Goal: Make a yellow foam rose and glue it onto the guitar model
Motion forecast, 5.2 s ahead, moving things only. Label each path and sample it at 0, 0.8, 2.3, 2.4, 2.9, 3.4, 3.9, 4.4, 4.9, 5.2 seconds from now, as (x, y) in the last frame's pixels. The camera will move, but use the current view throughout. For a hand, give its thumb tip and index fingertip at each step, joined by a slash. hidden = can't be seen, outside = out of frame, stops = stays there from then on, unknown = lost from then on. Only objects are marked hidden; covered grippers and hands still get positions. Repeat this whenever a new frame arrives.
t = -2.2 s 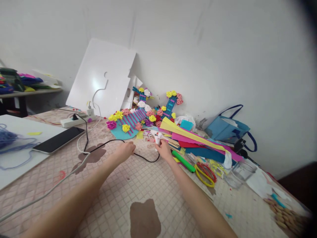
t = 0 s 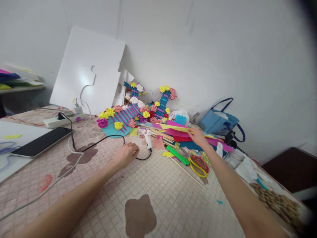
yellow foam sheet: (178, 129) (177, 150) (174, 186) (175, 187) (175, 189) (169, 184) (160, 170) (158, 168) (156, 171) (155, 176)
magenta foam sheet: (186, 134) (186, 134) (186, 134) (186, 134) (186, 134) (197, 134) (194, 123) (198, 134) (195, 137) (195, 137)
left hand: (137, 151)/(138, 154) (139, 151)/(140, 153) (155, 200)/(161, 184) (156, 206)/(163, 188) (153, 192)/(157, 181) (144, 180)/(147, 183) (134, 171)/(135, 174) (131, 170)/(133, 172) (131, 166)/(131, 168) (129, 180)/(138, 173)
right hand: (189, 132)/(187, 131) (197, 146)/(193, 145) (188, 186)/(183, 186) (188, 187)/(183, 187) (195, 189)/(191, 191) (183, 136)/(182, 130) (194, 123)/(196, 121) (188, 135)/(184, 129) (183, 146)/(178, 141) (184, 166)/(176, 160)

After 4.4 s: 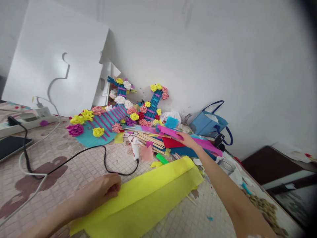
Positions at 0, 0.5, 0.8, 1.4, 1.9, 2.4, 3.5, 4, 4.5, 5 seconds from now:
yellow foam sheet: (144, 195) (140, 198) (140, 198) (146, 208) (139, 219) (133, 220) (121, 205) (119, 212) (119, 206) (118, 211)
scissors with red and yellow handles: (189, 175) (189, 175) (189, 175) (189, 175) (189, 175) (189, 175) (189, 175) (187, 174) (184, 167) (184, 168)
left hand: (111, 194)/(113, 196) (110, 189)/(111, 191) (107, 209)/(119, 197) (102, 194)/(105, 195) (103, 191)/(106, 183) outside (38, 208)/(38, 193) outside/(112, 229) outside/(141, 235) outside/(176, 237)
right hand: (179, 139)/(176, 134) (174, 156)/(169, 150) (174, 179)/(166, 173) (184, 176)/(182, 176) (176, 176)/(174, 174) outside/(193, 222) (198, 220)/(194, 208) (187, 183)/(183, 178) (184, 169)/(187, 168) (184, 171)/(188, 171)

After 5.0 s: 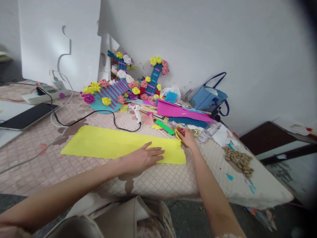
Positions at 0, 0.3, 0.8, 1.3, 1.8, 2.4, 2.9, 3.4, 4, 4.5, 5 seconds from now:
yellow foam sheet: (126, 145) (126, 145) (124, 148) (111, 143) (109, 141) stops
scissors with red and yellow handles: (179, 133) (186, 129) (183, 129) (184, 129) (186, 148) (188, 153) stops
left hand: (156, 164)/(165, 160) (158, 161)/(163, 150) (128, 134)/(129, 136) (124, 129)/(126, 129) (158, 143)/(157, 136) (157, 142)/(154, 141) (163, 144)/(169, 143) (163, 148)/(171, 148) (162, 145)/(166, 139) (163, 146)/(162, 142) (165, 147)/(162, 145)
right hand: (178, 133)/(182, 133) (185, 130)/(187, 129) (183, 130)/(186, 129) (182, 130)/(185, 127) (185, 154)/(185, 143) (190, 159)/(186, 149) (188, 158)/(185, 149) (189, 159)/(186, 150) stops

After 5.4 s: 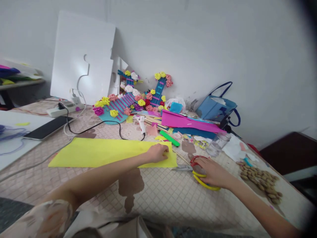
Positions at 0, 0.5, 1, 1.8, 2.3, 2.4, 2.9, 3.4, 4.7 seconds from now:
left hand: (165, 157)/(167, 153) (168, 165)/(177, 164) (167, 165)/(176, 163) unknown

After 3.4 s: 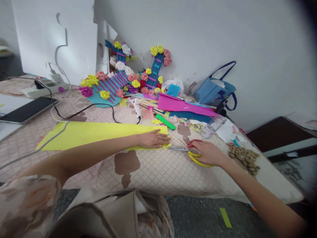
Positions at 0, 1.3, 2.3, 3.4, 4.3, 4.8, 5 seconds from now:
left hand: (163, 147)/(171, 145) (161, 147)/(170, 145) (161, 148)/(170, 145) (161, 147)/(170, 144) (161, 145)/(170, 142) (155, 144)/(164, 141) (155, 144)/(164, 141)

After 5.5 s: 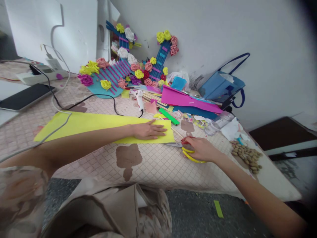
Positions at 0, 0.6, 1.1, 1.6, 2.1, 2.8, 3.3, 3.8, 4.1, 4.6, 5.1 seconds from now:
scissors with red and yellow handles: (182, 145) (183, 145) (180, 145) (181, 145) (177, 145) (174, 144) (175, 145) (170, 144) (170, 145) (171, 145) (166, 145)
left hand: (157, 139)/(167, 136) (157, 138)/(167, 136) (157, 138)/(166, 136) (157, 138)/(167, 136) (157, 138)/(166, 136) (158, 138)/(167, 136) (157, 138)/(167, 137) (157, 138)/(167, 136) (157, 138)/(167, 136) (151, 134)/(160, 132) (142, 137)/(152, 135)
right hand: (185, 154)/(184, 144) (185, 153)/(186, 144) (181, 153)/(182, 143) (182, 153)/(183, 144) (178, 153)/(180, 143) (176, 153)/(176, 143) (177, 154)/(178, 144) (172, 153)/(173, 143) (173, 153)/(174, 144) (172, 153)/(174, 143) (168, 154)/(169, 142)

